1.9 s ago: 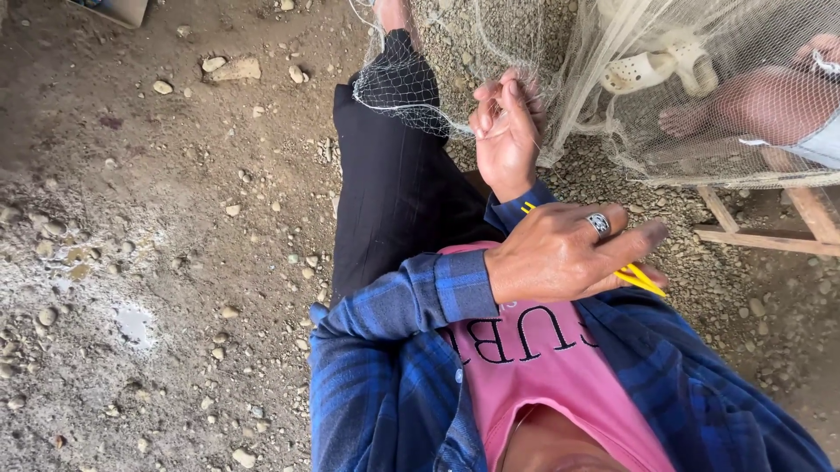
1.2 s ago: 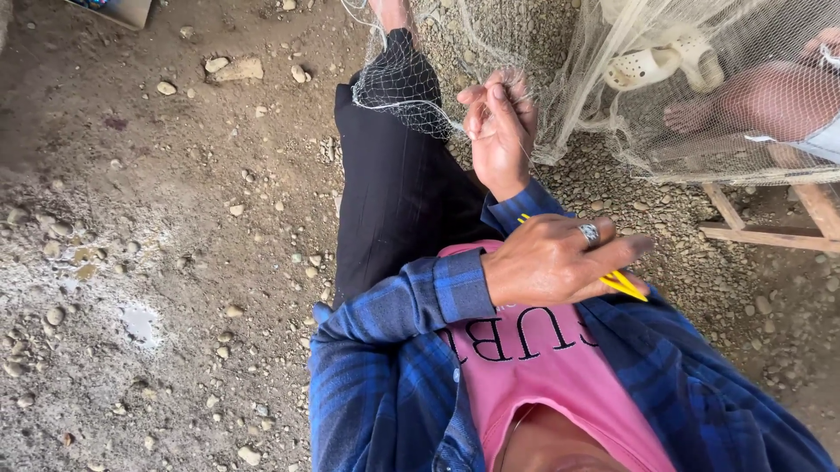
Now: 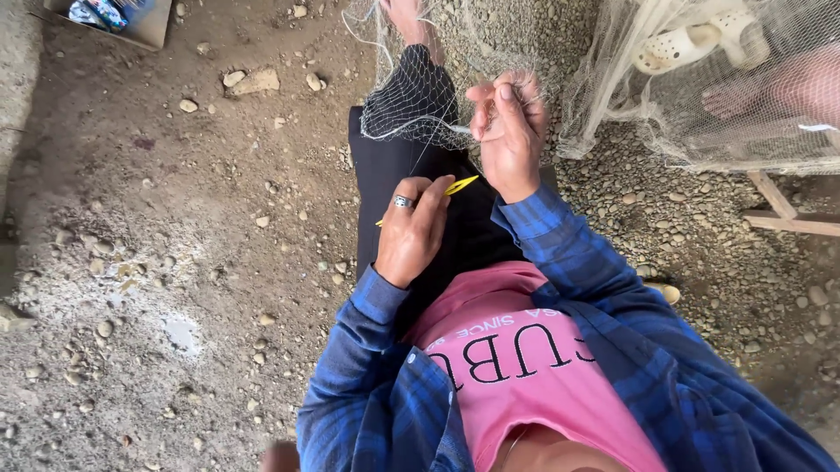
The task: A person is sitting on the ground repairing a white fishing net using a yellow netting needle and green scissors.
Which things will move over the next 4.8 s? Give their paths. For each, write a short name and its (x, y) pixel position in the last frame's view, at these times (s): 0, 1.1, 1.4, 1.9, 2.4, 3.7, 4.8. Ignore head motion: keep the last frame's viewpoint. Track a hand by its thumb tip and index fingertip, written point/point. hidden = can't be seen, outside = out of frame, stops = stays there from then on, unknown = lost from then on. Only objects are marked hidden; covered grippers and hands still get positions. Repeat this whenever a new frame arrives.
yellow netting needle: (444, 193) (431, 181) (432, 192) (503, 253) (554, 267) (433, 204) (428, 204)
white fishing net: (459, 81) (478, 84) (487, 78) (486, 78) (489, 75) (480, 90) (480, 90)
left hand: (443, 201)/(449, 177) (420, 193)/(428, 174) (422, 202)/(428, 186) (511, 262)/(517, 254) (550, 264)/(551, 260) (432, 216)/(438, 200) (422, 221)/(430, 200)
right hand: (505, 93)/(499, 85) (528, 87)/(525, 80) (550, 76)/(543, 64) (548, 77)/(540, 69) (547, 78)/(541, 71) (529, 83)/(523, 77) (527, 85)/(517, 82)

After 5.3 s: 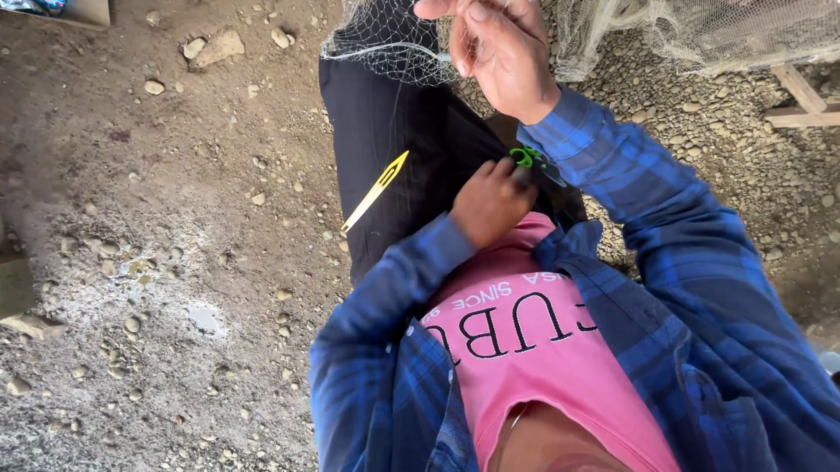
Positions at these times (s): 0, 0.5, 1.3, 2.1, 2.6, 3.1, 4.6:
yellow netting needle: (375, 191) (375, 191) (375, 191) (375, 191) (375, 191) (375, 191) (354, 139)
green-handled scissors: (532, 160) hidden hidden (337, 85) (366, 70) (375, 70) (312, 115)
left hand: (524, 194)/(525, 189) (540, 145)/(538, 149) (530, 168)/(526, 172) (331, 93)/(299, 63) (341, 87)/(328, 46) (349, 88)/(336, 48) (343, 106)/(315, 88)
right hand: (476, 12)/(458, 2) (461, 12)/(450, 18) (458, 17)/(452, 19) (477, 19)/(470, 26) (473, 30)/(464, 37) (467, 37)/(459, 36) (501, 37)/(507, 28)

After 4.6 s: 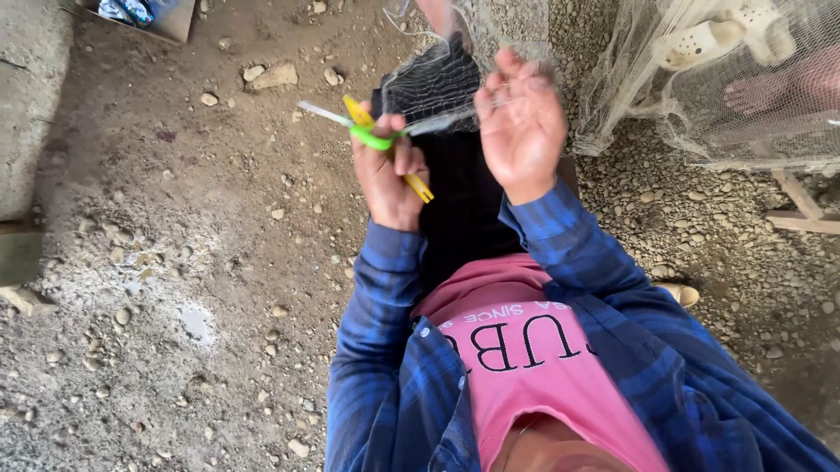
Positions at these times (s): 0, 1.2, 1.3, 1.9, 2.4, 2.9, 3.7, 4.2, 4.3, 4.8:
yellow netting needle: (390, 149) (400, 205) (401, 205) (405, 205) (421, 235) (455, 255) (458, 253) (460, 253) (459, 251) (414, 154)
green-handled scissors: (354, 128) (384, 190) (386, 191) (390, 191) (433, 217) (455, 238) (487, 208) (470, 219) stops
white fishing net: (462, 79) (454, 93) (453, 94) (455, 95) (459, 82) (461, 86) (462, 84) (463, 85) (460, 85) (457, 81)
left hand: (383, 125)/(362, 107) (411, 191)/(388, 178) (412, 192)/(388, 179) (414, 193)/(392, 180) (428, 245)/(425, 209) (441, 255)/(447, 226) (490, 228)/(482, 229) (446, 254)/(442, 264) (442, 257)/(440, 264) (403, 158)/(418, 138)
right hand: (526, 85)/(532, 79) (519, 70)/(514, 67) (521, 73)/(514, 66) (521, 74)/(513, 67) (524, 66)/(516, 67) (525, 64)/(519, 60) (529, 66)/(523, 59) (532, 63)/(520, 61) (530, 62)/(522, 65) (527, 67)/(519, 73)

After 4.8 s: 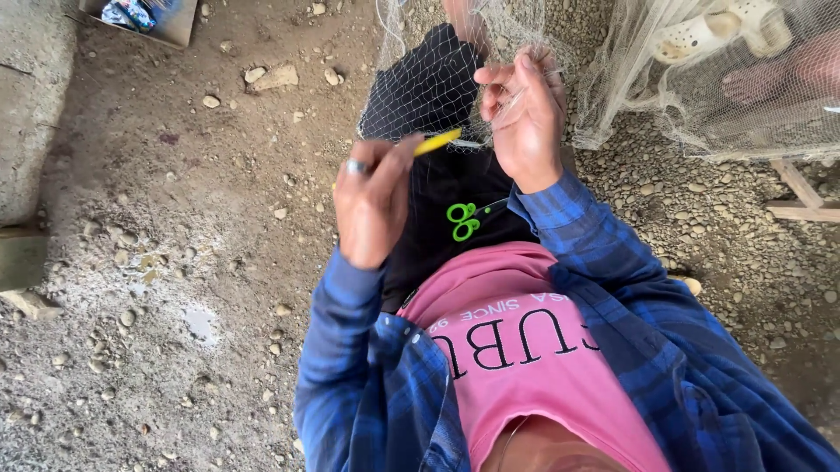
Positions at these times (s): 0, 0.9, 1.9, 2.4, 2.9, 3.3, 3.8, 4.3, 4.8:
yellow netting needle: (415, 151) (451, 107) (570, 198) (575, 193) (592, 220) (603, 233) (608, 239) (482, 162) (413, 158)
left hand: (403, 157)/(418, 136) (462, 116)/(475, 91) (592, 201)/(614, 204) (590, 197)/(618, 198) (618, 221)/(637, 226) (627, 236)/(649, 236) (634, 253)/(656, 255) (481, 175)/(483, 162) (422, 156)/(432, 131)
right hand: (525, 64)/(517, 70) (519, 85)/(505, 71) (520, 80)/(516, 70) (525, 78)/(522, 69) (499, 117)/(523, 91) (493, 120)/(528, 70) (488, 114)/(511, 68) (486, 119)/(505, 71) (479, 129)/(489, 64)

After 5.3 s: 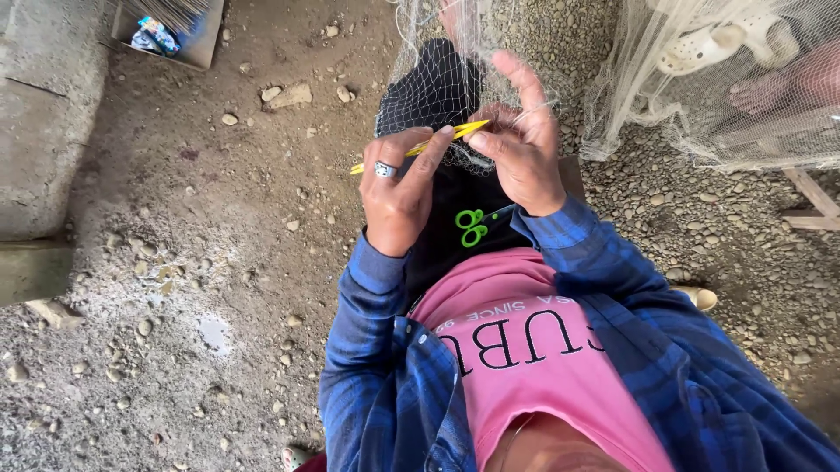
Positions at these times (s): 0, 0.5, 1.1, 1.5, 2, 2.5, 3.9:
yellow netting needle: (420, 148) (434, 127) (451, 122) (401, 122) (404, 150) (373, 115) (430, 184)
white fishing net: (459, 92) (449, 78) (451, 69) (453, 87) (449, 90) (451, 91) (449, 100)
left hand: (440, 150)/(449, 129) (462, 128)/(456, 108) (446, 122)/(444, 106) (411, 121)/(427, 106) (441, 160)/(456, 149) (415, 132)/(434, 119) (456, 184)/(459, 150)
right hand: (472, 141)/(502, 56) (465, 137)/(517, 55) (444, 123)/(464, 74) (460, 127)/(480, 44) (456, 136)/(479, 45) (462, 138)/(481, 50) (475, 135)/(499, 53)

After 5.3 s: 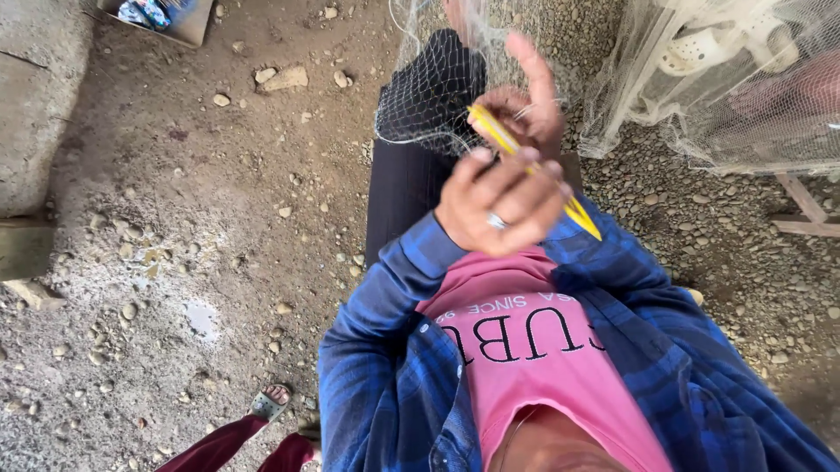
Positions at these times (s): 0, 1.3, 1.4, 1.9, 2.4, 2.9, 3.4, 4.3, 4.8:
yellow netting needle: (535, 170) (556, 245) (556, 245) (560, 254) (550, 250) (437, 152) (441, 146) (440, 141) (356, 112)
left hand: (556, 183)/(566, 185) (574, 249)/(580, 250) (577, 250)/(581, 251) (576, 260)/(585, 261) (563, 241)/(573, 239) (450, 153)/(464, 124) (449, 149)/(464, 128) (440, 142)/(445, 127) (356, 112)/(344, 100)
right hand: (489, 125)/(527, 44) (495, 115)/(500, 25) (496, 112)/(499, 25) (499, 114)/(494, 26) (501, 111)/(490, 29) (510, 127)/(513, 33) (503, 131)/(523, 32) (482, 114)/(505, 23) (501, 107)/(476, 42)

